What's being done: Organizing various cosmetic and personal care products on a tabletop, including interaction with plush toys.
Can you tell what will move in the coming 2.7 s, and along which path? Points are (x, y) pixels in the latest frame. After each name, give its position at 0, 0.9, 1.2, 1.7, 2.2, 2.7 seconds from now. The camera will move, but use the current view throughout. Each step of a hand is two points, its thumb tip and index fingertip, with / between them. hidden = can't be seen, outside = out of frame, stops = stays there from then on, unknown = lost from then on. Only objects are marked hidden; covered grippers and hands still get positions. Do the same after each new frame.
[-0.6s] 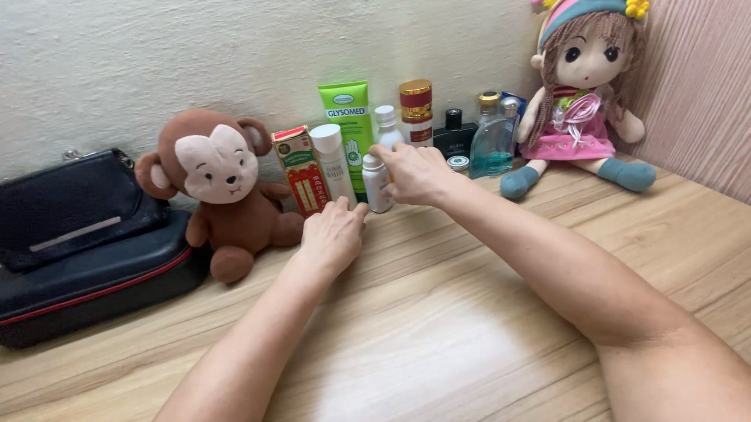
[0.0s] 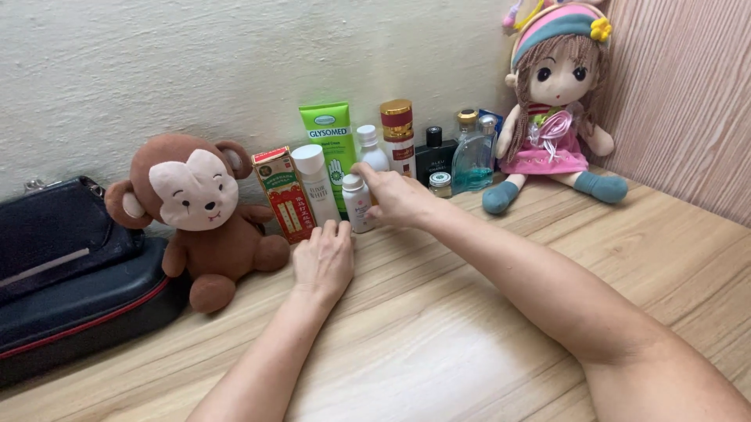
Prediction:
red and gold carton: (285, 196) (285, 196) (285, 196) (287, 196) (288, 196) (282, 171)
green Glysomed hand cream tube: (332, 150) (319, 148) (316, 143) (324, 132) stops
left hand: (351, 240)/(343, 234) (347, 216)/(347, 180) (345, 221)/(352, 181) (307, 173)/(294, 140) (276, 175)/(289, 143) (273, 150)/(261, 120)
right hand: (365, 210)/(355, 160) (325, 105)/(320, 103) (322, 102)/(316, 96) (331, 126)/(326, 110) (303, 175)/(304, 141) (309, 172)/(303, 134)

